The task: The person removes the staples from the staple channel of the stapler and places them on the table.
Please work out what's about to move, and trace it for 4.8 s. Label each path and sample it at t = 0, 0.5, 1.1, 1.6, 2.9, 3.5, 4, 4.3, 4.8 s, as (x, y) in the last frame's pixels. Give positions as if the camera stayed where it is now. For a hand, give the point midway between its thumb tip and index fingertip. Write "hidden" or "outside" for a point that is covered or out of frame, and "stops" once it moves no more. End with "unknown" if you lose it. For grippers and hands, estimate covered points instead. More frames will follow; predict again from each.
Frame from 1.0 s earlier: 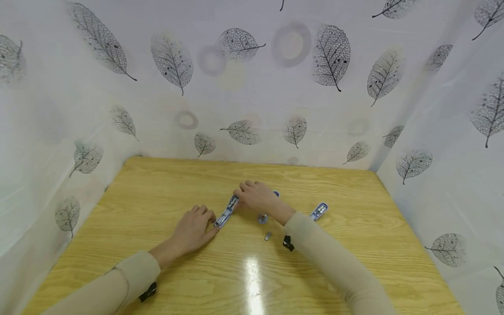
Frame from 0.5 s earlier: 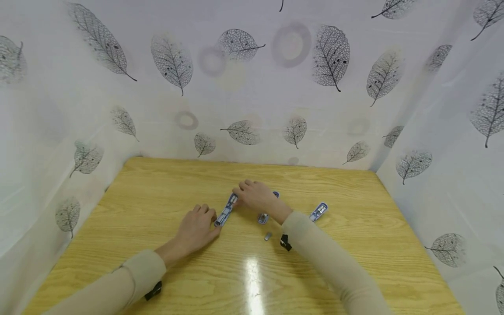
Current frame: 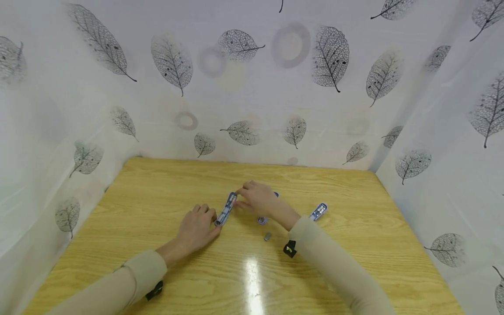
silver strip of staples: hidden hidden hidden hidden hidden (222, 215) (225, 212) (229, 208) (229, 227)
right hand: (235, 200) (230, 206) (225, 209) (222, 214) (221, 215) (222, 215) (226, 211) (230, 210) (231, 224)

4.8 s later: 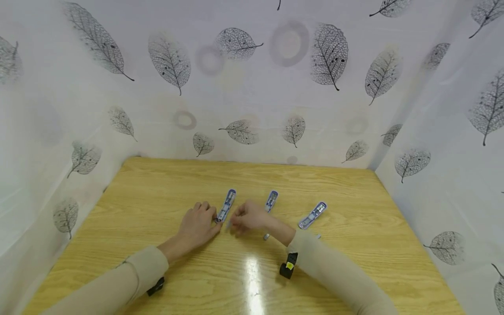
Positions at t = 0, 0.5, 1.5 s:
silver strip of staples: (228, 227) (220, 246) (216, 253)
right hand: (230, 223) (220, 243) (227, 235)

